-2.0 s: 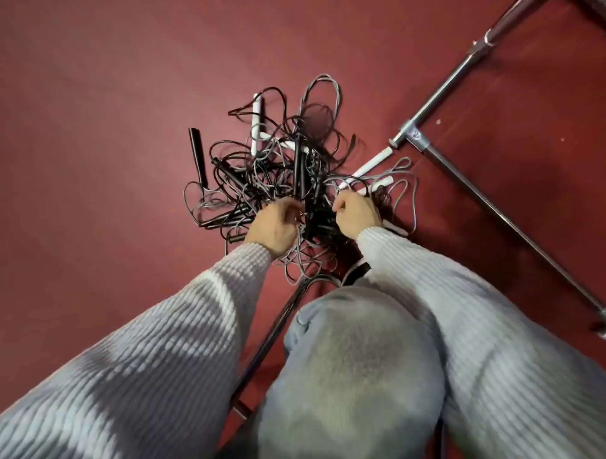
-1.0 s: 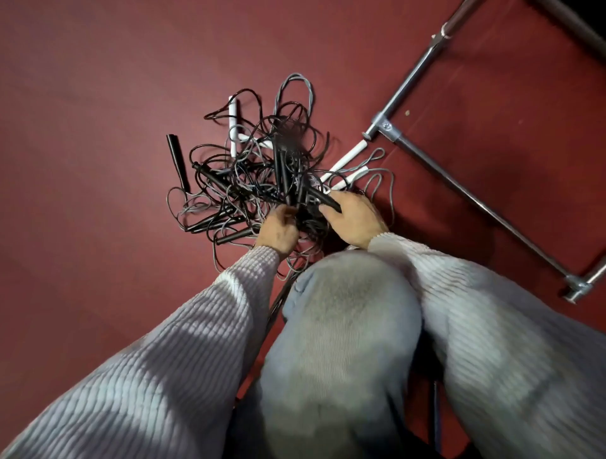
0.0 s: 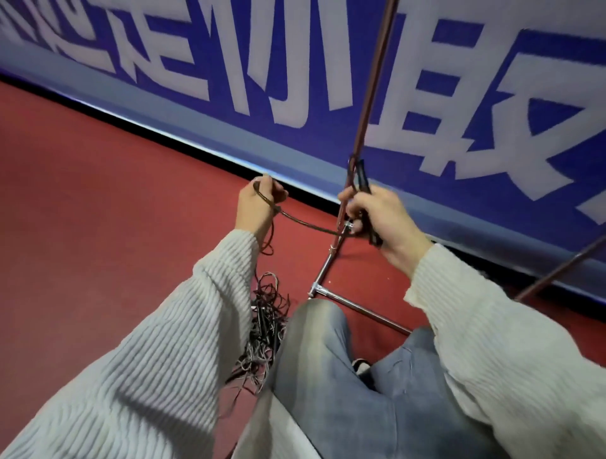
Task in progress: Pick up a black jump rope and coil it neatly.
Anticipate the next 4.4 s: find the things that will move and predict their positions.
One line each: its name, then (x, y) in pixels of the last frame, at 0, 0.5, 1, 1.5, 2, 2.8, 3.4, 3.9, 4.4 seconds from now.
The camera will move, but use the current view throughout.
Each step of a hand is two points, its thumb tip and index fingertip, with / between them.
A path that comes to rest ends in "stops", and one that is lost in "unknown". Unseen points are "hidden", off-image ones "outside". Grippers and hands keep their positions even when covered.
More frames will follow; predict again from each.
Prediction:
black jump rope: (350, 216) (332, 175) (390, 142) (328, 207) (306, 178) (382, 151) (298, 180) (333, 128) (326, 245)
left hand: (273, 178)/(281, 190) (265, 197)/(263, 134) (270, 248)/(279, 261) (318, 12)/(339, 39) (274, 53)/(297, 62) (246, 190)/(245, 192) (217, 146)/(208, 112) (316, 287)/(295, 251) (274, 253)/(267, 259)
right hand: (349, 207)/(340, 199) (318, 153)/(314, 176) (383, 95)/(380, 122) unknown

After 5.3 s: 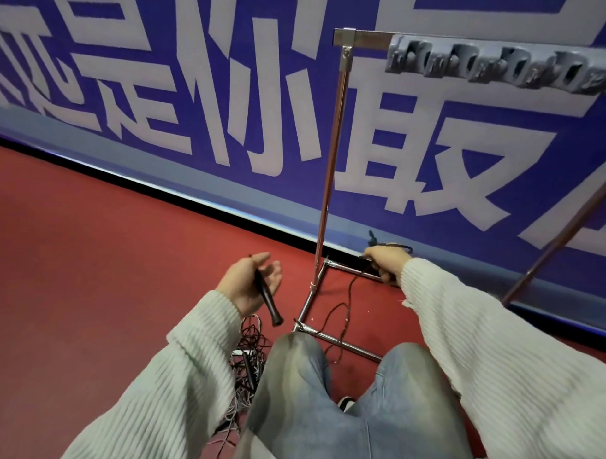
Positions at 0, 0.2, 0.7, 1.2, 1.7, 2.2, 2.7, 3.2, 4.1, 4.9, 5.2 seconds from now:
black jump rope: (346, 303) (332, 268) (315, 274) (379, 253) (315, 272) (339, 261) (337, 270) (332, 239) (385, 259) (430, 374) (374, 271)
left hand: (271, 257)/(273, 258) (324, 275)/(323, 265) (308, 258)/(302, 275) (252, 265)/(253, 269) (305, 245)/(314, 238) (340, 241)/(361, 247) (354, 272)/(356, 272) (328, 214)/(346, 242) (377, 261)/(377, 263) (405, 364)/(404, 363) (361, 300)/(356, 291)
right hand: (363, 255)/(369, 258) (336, 257)/(334, 260) (322, 267)/(323, 272) (383, 246)/(378, 247) (307, 259)/(302, 247) (335, 239)/(329, 243) (333, 236)/(322, 275) (313, 270)/(316, 274) (377, 275)/(371, 284) (420, 277)/(428, 321) (436, 247)/(430, 285)

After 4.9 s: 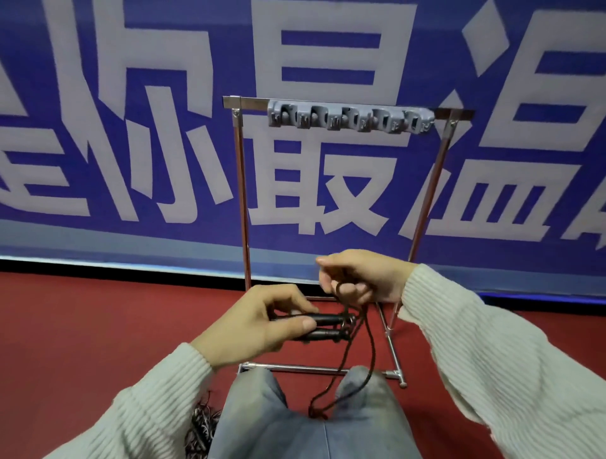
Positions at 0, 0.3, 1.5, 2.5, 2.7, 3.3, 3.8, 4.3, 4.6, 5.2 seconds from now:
black jump rope: (331, 325) (280, 263) (279, 258) (266, 249) (265, 250) (282, 287) (249, 260) (304, 322) (271, 280) (267, 262)
left hand: (313, 322)/(312, 320) (269, 276)/(270, 279) (267, 263)/(257, 272) (252, 256)/(257, 258) (253, 252)/(258, 255) (272, 287)/(265, 290) (241, 261)/(244, 264) (297, 313)/(294, 310) (259, 278)/(256, 283) (261, 259)/(266, 263)
right hand: (314, 262)/(325, 291) (319, 240)/(322, 267) (295, 312)/(302, 330) (312, 276)/(319, 291) (300, 298)/(291, 316) (303, 284)/(307, 295) (308, 310)/(301, 323) (310, 287)/(318, 299) (293, 324)/(296, 329) (301, 300)/(301, 330)

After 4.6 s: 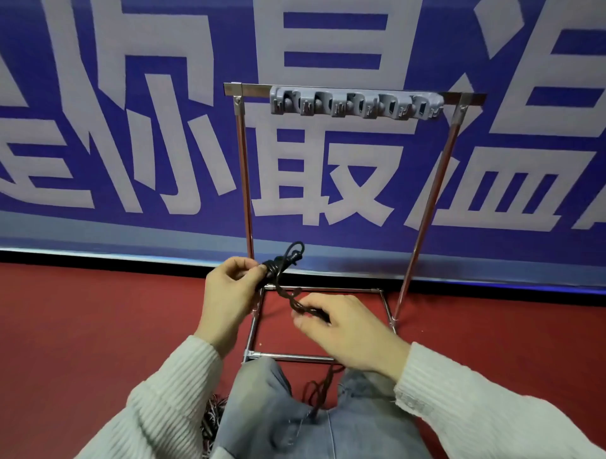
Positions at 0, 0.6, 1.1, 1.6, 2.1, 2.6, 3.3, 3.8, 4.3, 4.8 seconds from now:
black jump rope: (275, 271) (270, 252) (307, 312) (254, 251) (277, 245) (285, 240) (198, 204) (267, 207) (262, 190) (302, 305)
left hand: (262, 269)/(259, 274) (264, 249)/(269, 253) (297, 303)/(291, 304) (242, 256)/(243, 259) (264, 249)/(273, 250) (273, 240)/(286, 241) (191, 210)/(191, 205) (253, 214)/(262, 211) (249, 200)/(258, 196) (294, 295)/(300, 294)
right hand: (297, 315)/(300, 320) (305, 291)/(305, 321) (312, 273)/(323, 283) (310, 327)/(293, 328) (308, 369)/(306, 305) (323, 267)/(301, 262) (414, 267)/(408, 270) (316, 293)/(342, 244) (285, 268)/(280, 281) (294, 269)/(312, 284)

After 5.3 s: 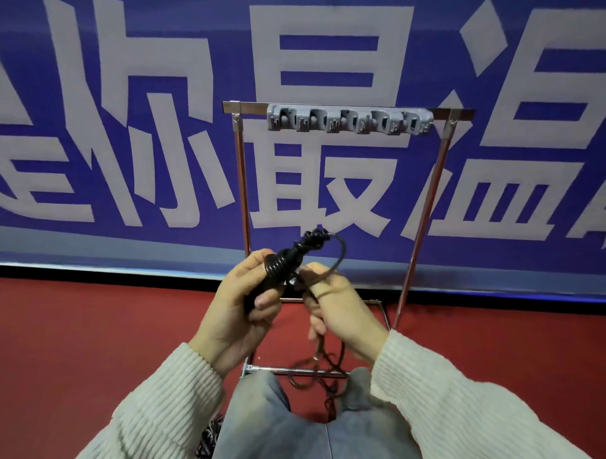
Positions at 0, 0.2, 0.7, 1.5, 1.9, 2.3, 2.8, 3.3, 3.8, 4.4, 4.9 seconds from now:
black jump rope: (281, 267) (274, 259) (303, 326) (263, 265) (269, 300) (288, 297) (313, 347) (278, 284) (320, 357) (272, 279) (298, 336)
left hand: (277, 273)/(276, 261) (268, 262)/(264, 259) (298, 312)/(295, 311) (255, 268)/(258, 263) (257, 292)/(257, 293) (282, 292)/(271, 291) (304, 329)/(298, 336) (267, 287)/(270, 285) (315, 334)/(303, 340) (248, 280)/(256, 283) (282, 316)/(287, 308)
right hand: (299, 268)/(294, 289) (287, 287)/(282, 308) (303, 290)/(308, 292) (299, 307)/(281, 309) (286, 325)/(301, 334) (307, 297)/(309, 300) (301, 315)/(308, 309) (289, 333)/(292, 342) (299, 318)/(311, 306) (299, 346)/(292, 339) (323, 306)/(328, 308)

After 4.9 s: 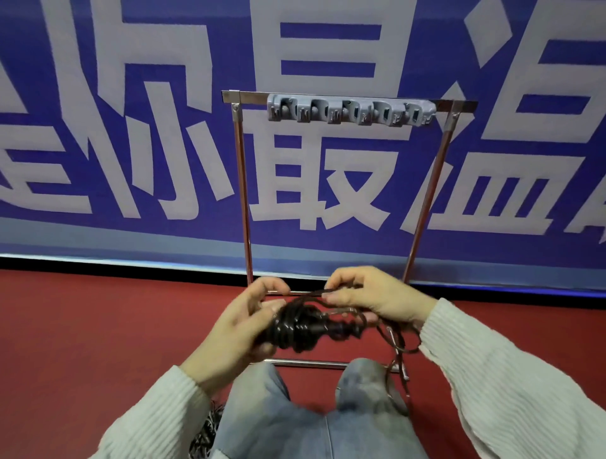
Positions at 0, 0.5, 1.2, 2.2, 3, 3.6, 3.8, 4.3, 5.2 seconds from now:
black jump rope: (299, 326) (259, 272) (307, 346) (269, 301) (242, 285) (267, 285) (261, 280) (282, 298) (217, 284)
left hand: (284, 306)/(288, 298) (254, 291)/(254, 286) (313, 358)/(311, 342) (264, 280)/(289, 305) (234, 265)/(264, 278) (266, 272)/(290, 276) (259, 267)/(281, 271) (290, 299)/(292, 310) (217, 263)/(243, 275)
right hand: (324, 297)/(329, 299) (320, 310)/(314, 303) (327, 311)/(324, 306) (315, 301)/(306, 301) (328, 315)/(321, 327) (323, 307)/(318, 302) (324, 292)/(327, 280) (315, 290)/(303, 265) (367, 269)/(369, 249)

